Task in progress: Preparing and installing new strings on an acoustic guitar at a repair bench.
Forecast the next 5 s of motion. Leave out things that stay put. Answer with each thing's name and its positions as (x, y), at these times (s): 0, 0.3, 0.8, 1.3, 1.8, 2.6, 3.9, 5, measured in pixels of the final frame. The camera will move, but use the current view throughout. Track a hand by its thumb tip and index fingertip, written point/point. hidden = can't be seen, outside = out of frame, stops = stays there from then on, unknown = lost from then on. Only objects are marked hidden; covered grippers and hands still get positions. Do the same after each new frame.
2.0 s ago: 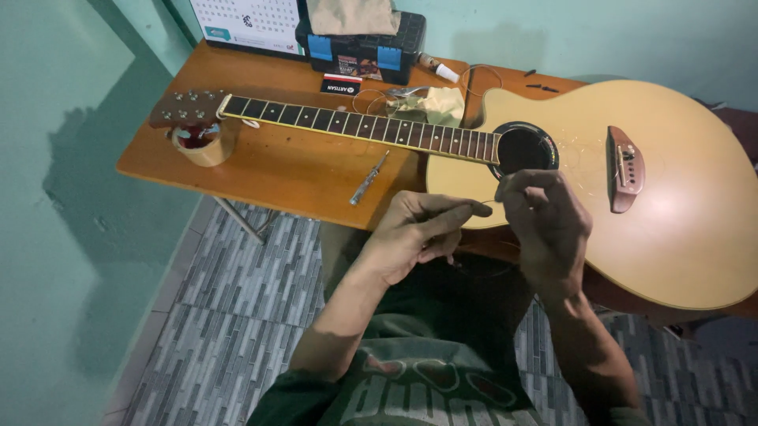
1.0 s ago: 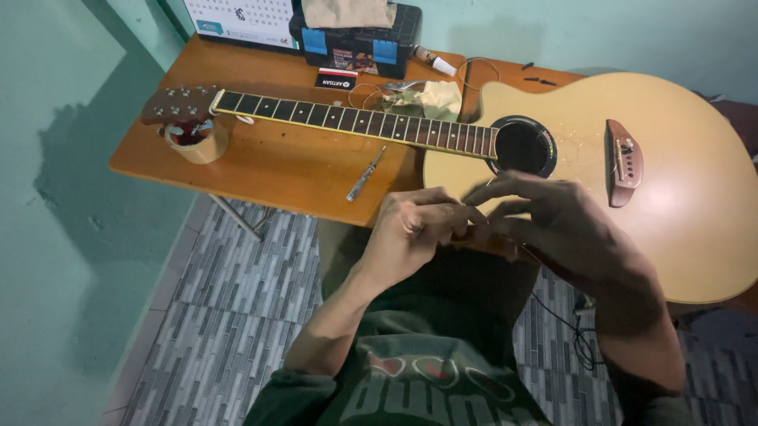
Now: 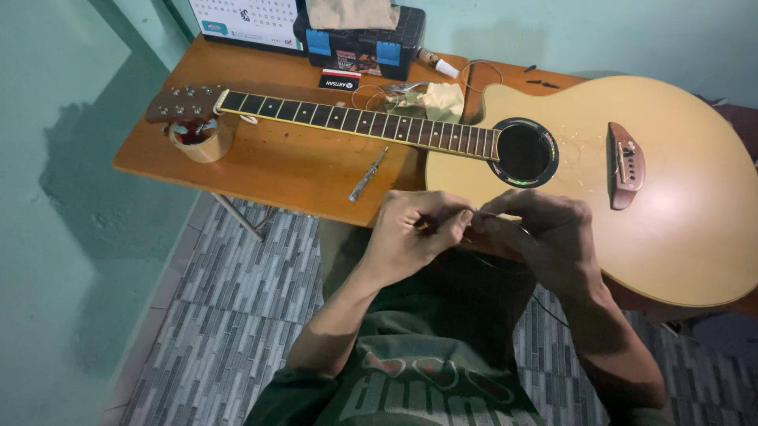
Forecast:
coiled guitar string with pink ball end: (476, 233) (478, 230) (479, 226) (475, 224) (473, 220) (476, 213) (485, 203) (485, 202)
left hand: (469, 215)/(483, 211) (468, 214)/(475, 207) (481, 215)/(474, 203) (476, 208)/(475, 202) (466, 193)/(467, 184) (472, 196)/(474, 187) stops
right hand: (483, 227)/(477, 214) (482, 217)/(481, 206) (483, 210)/(483, 206) (483, 209)/(485, 203) (491, 244)/(496, 188) (485, 193)/(488, 189) (505, 191)/(507, 197) (496, 188)/(498, 186)

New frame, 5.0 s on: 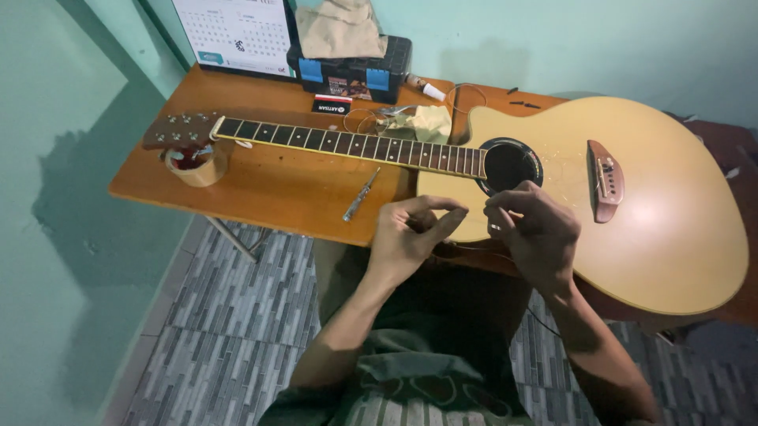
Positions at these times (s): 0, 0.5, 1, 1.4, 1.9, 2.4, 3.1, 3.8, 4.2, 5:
coiled guitar string with pink ball end: (474, 221) (461, 227) (458, 225) (452, 228) (457, 225) (456, 230) (452, 223) (464, 224) (464, 225) (479, 238)
left hand: (463, 219)/(462, 208) (461, 214)/(466, 212) (469, 215)/(468, 214) (465, 218)/(468, 216) (465, 216)/(467, 212) (461, 217)/(463, 225) (450, 206)/(451, 208) (473, 220)/(472, 193) (470, 213)/(472, 202) (473, 218)/(480, 202)
right hand: (484, 208)/(485, 206) (471, 225)/(466, 215) (476, 218)/(477, 213) (474, 234)/(477, 234) (481, 224)/(482, 220) (480, 213)/(477, 211) (494, 205)/(494, 202) (482, 216)/(481, 215) (484, 216)/(483, 212) (495, 231)/(479, 231)

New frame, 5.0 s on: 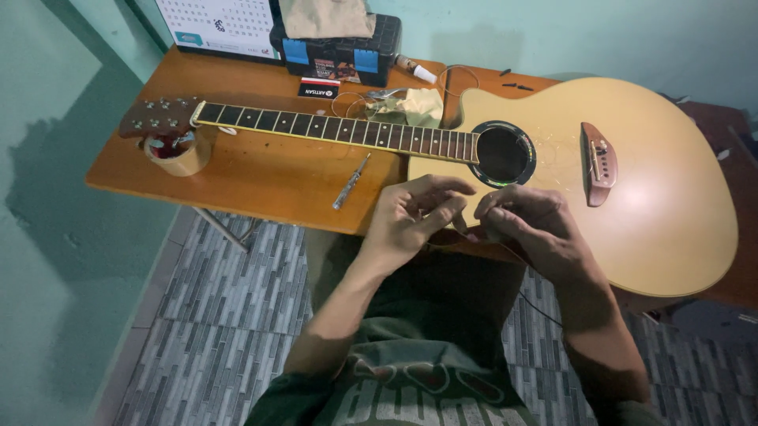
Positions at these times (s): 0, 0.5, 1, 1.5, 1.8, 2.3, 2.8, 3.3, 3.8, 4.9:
coiled guitar string with pink ball end: (471, 222) (470, 220) (464, 218) (470, 212) (483, 233) (481, 237) (460, 232) (454, 228) (449, 228) (456, 226)
left hand: (466, 202)/(473, 185) (475, 215)/(481, 188) (468, 204)/(465, 192) (468, 203)/(473, 197) (464, 218)/(480, 210) (461, 223)/(474, 213) (465, 203)/(466, 197) (464, 208)/(462, 200) (461, 207)/(461, 199) (457, 211)/(461, 208)
right hand: (487, 214)/(471, 215) (472, 221)/(460, 225) (487, 221)/(474, 223) (484, 189)/(482, 187) (482, 191)/(476, 195) (482, 205)/(474, 201) (475, 205)/(477, 196) (476, 203)/(474, 206) (482, 202)/(485, 199) (479, 229)/(475, 229)

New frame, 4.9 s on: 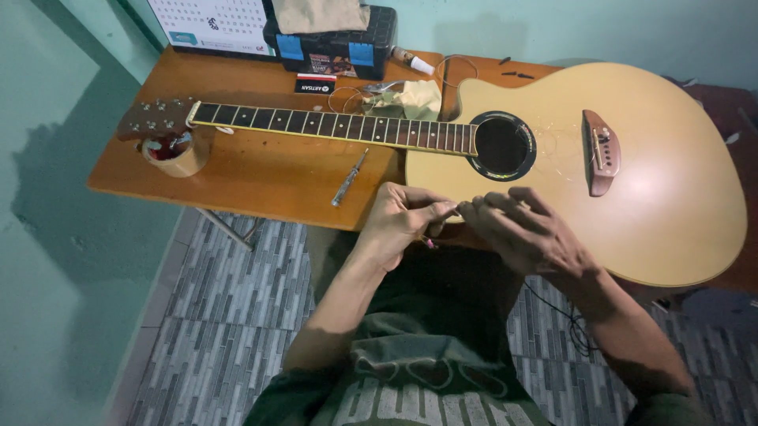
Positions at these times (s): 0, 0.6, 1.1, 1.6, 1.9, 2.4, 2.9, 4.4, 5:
coiled guitar string with pink ball end: (452, 221) (459, 210) (456, 216) (456, 213) (455, 213) (452, 215) (452, 217) (464, 200) (459, 204)
left hand: (453, 206)/(458, 202) (464, 196)/(464, 187) (453, 196)/(461, 200) (440, 188)/(454, 199) (433, 188)/(454, 200) (427, 192)/(453, 206) (435, 194)/(457, 208) (413, 139)/(464, 144) (444, 178)/(454, 176)
right hand: (476, 223)/(472, 223) (472, 199)/(466, 193) (472, 226)/(459, 223) (463, 216)/(457, 213) (462, 223)/(451, 218) (458, 219)/(447, 209) (459, 225)/(453, 217) (506, 179)/(495, 198) (500, 208)/(480, 199)

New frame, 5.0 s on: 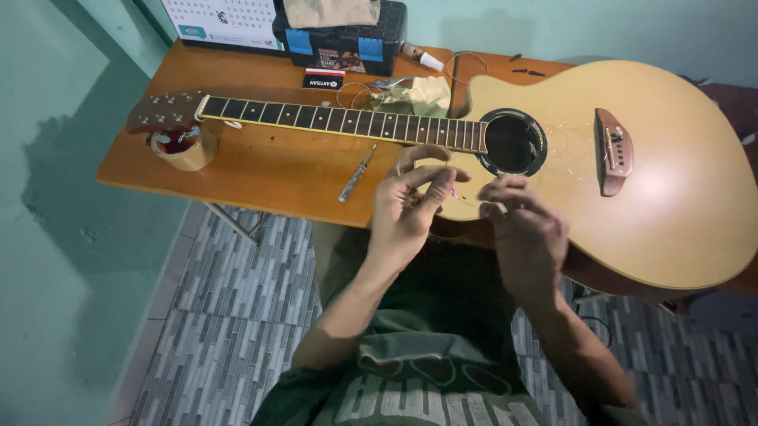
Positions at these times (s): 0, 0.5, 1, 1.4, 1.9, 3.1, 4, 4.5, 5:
coiled guitar string with pink ball end: (469, 201) (471, 215) (481, 218) (486, 217) (482, 211) (478, 203) (485, 210) (484, 203) (487, 216)
coiled guitar string with dark ball end: (474, 209) (475, 217) (487, 220) (495, 220) (494, 219) (485, 208) (489, 215) (486, 208) (489, 222)
left hand: (455, 175)/(465, 173) (466, 196)/(471, 203) (465, 208)/(473, 204) (467, 218)/(476, 203) (458, 196)/(463, 186) (447, 176)/(459, 175) (474, 191)/(482, 185) (463, 184)/(471, 178) (478, 190)/(490, 176)
right hand: (511, 205)/(491, 196) (476, 202)/(477, 200) (492, 190)/(485, 191) (516, 178)/(514, 176) (530, 191)/(521, 186) (493, 184)/(500, 173) (501, 175)/(505, 172) (502, 180)/(499, 173) (502, 174)/(504, 167)

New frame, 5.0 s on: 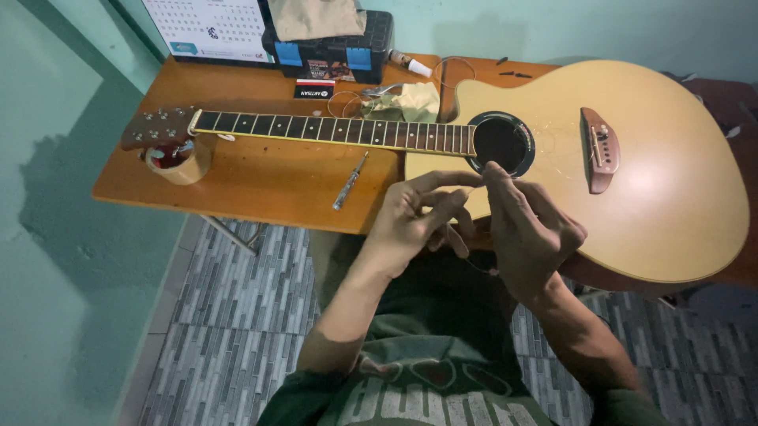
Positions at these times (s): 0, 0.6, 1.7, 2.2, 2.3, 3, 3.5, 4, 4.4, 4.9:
coiled guitar string with pink ball end: (476, 219) (465, 201) (467, 203) (474, 208) (475, 213) (464, 201) (450, 143) (391, 131) (370, 157) (453, 162)
coiled guitar string with dark ball end: (478, 225) (467, 207) (475, 210) (479, 213) (480, 216) (474, 208) (469, 209) (419, 59) (359, 98) (390, 79)
left hand: (466, 194)/(477, 181) (436, 179)/(439, 168) (447, 185)/(447, 171) (468, 182)/(478, 181) (465, 188)/(482, 185) (446, 178)/(449, 162) (423, 126)/(415, 104) (364, 132)/(362, 115) (345, 154)/(348, 145) (430, 153)/(442, 142)
right hand: (489, 178)/(490, 171) (461, 219)/(454, 186) (484, 183)/(486, 171) (486, 176)/(479, 167) (488, 172)/(482, 166) (481, 193)/(480, 179) (485, 212)/(461, 142) (434, 65)/(432, 73) (370, 94)/(383, 96) (630, 115)/(629, 118)

